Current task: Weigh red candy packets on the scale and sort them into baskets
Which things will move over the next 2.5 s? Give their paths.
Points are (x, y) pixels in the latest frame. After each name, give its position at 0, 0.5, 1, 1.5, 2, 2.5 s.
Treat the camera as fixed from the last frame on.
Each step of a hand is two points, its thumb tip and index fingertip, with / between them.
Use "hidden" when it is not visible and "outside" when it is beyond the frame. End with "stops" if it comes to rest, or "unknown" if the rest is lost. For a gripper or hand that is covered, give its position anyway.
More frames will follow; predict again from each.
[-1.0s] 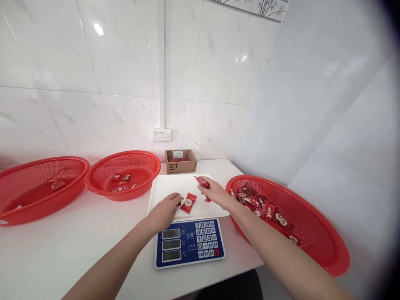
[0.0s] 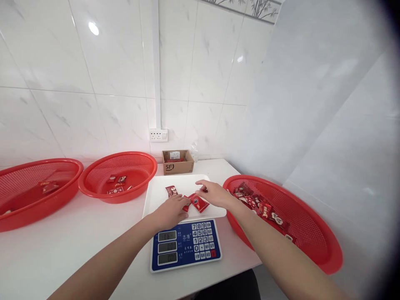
red candy packet with round white logo: (186, 206) (178, 208) (184, 209) (182, 211) (181, 207) (180, 204)
small dark red candy packet: (202, 189) (185, 186) (183, 187) (187, 191) (185, 188) (184, 185)
left hand: (188, 214)/(194, 207) (178, 212)/(181, 206) (187, 206)/(190, 195) (188, 204)/(189, 185) (197, 206)/(197, 191) (184, 207)/(188, 194)
right hand: (197, 191)/(194, 184) (186, 189)/(184, 179) (198, 214)/(190, 204) (199, 208)/(191, 201) (200, 212)/(194, 201) (250, 237)/(241, 227)

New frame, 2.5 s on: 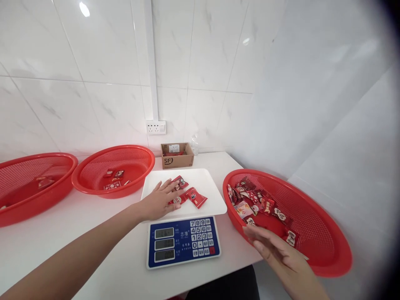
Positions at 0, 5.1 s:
right hand: (252, 239)/(242, 227) (238, 216)/(230, 200)

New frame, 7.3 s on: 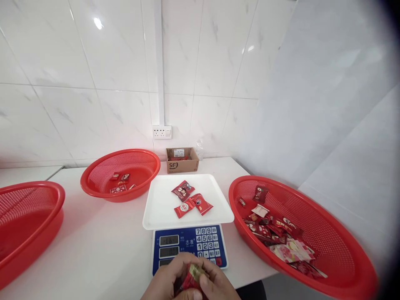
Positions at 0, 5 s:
pink candy packet with gold edges: (193, 277) (228, 237)
left hand: (202, 292)/(202, 265) (98, 200)/(101, 187)

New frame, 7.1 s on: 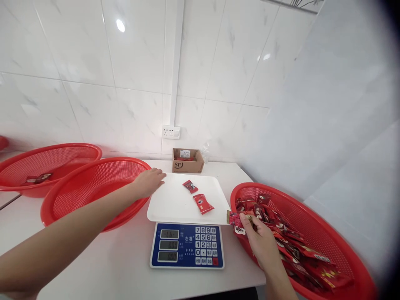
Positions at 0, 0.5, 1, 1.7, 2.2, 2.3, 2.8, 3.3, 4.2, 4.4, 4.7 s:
red plastic basket: (97, 192) (97, 192) (97, 192) (97, 192) (103, 187) (110, 180) (125, 166) stops
dark red candy packet with cartoon print: (156, 189) (131, 192) hidden hidden hidden hidden hidden hidden hidden hidden hidden
pink candy packet with gold edges: (234, 218) (234, 218) (234, 219) (233, 218) (233, 218) (233, 219) (230, 217) (187, 199) (182, 191) stops
dark red candy packet with white label: (240, 229) (240, 230) (240, 229) (240, 229) (238, 229) (238, 230) (237, 229) (206, 196) (193, 202) stops
left hand: (163, 181)/(165, 179) (180, 185)/(190, 183) (167, 189)/(169, 183) (165, 180)/(174, 169) (118, 214)/(137, 198) (118, 205)/(138, 190) (144, 181)/(151, 169) (184, 212)/(192, 203) (190, 207)/(190, 205) (187, 212)/(192, 207) (185, 228)/(191, 223)
right hand: (240, 213)/(237, 220) (241, 213)/(239, 225) (241, 214)/(239, 224) (240, 214)/(236, 218) (240, 214)/(236, 219) (240, 215)/(237, 221) (237, 211)/(236, 221) (202, 183)/(203, 192) (199, 187)/(199, 178) (218, 198)/(213, 192) (254, 222)/(253, 225)

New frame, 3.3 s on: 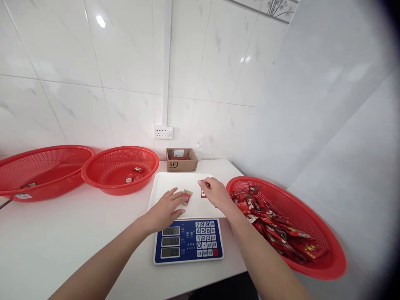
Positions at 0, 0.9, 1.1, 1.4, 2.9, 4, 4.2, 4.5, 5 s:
pink candy packet with gold edges: (186, 197) (180, 190) stops
dark red candy packet with white label: (204, 192) (192, 199) stops
small red and white candy packet: hidden hidden hidden hidden hidden (193, 188) (189, 189) (210, 180) hidden
left hand: (184, 210)/(191, 200) (189, 204)/(189, 203) (187, 209)/(191, 204) (187, 224)/(192, 218) (200, 224)/(206, 218) (182, 207)/(190, 196) (186, 212)/(195, 200) (186, 209)/(192, 199) (187, 210)/(192, 199)
right hand: (199, 180)/(200, 189) (196, 184)/(195, 175) (215, 193)/(210, 188) (249, 211)/(248, 214) (245, 222)/(240, 208) (190, 194)/(189, 185) (187, 193)/(185, 186) (215, 175)/(211, 178) (266, 231)/(262, 219)

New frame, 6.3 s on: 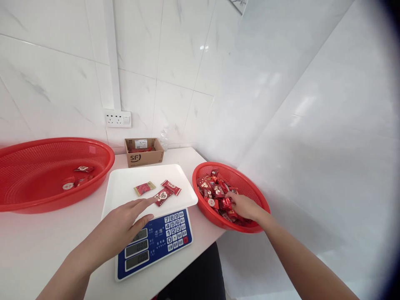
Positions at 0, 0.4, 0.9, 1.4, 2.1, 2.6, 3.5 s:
pink candy packet with gold edges: (144, 188) (144, 188) (144, 188) (144, 188) hidden hidden (149, 195)
dark red candy packet with white label: (162, 197) (162, 197) (162, 197) (160, 196) (148, 200) (148, 203) (153, 205)
large red candy packet with white picture: (229, 203) (233, 191) (168, 172) (158, 177) (158, 177) (150, 185) (153, 184)
left hand: (151, 213)/(157, 199) (155, 218)/(160, 202) (152, 222)/(159, 203) (147, 219)/(155, 200) (139, 214)/(147, 193) (142, 216)/(150, 199) (156, 219)/(158, 201)
right hand: (233, 206)/(225, 201) (240, 186)/(232, 176) (178, 173)/(174, 166) (165, 200)/(163, 193) (144, 201)/(142, 196) (150, 199)/(146, 185) (161, 211)/(151, 204)

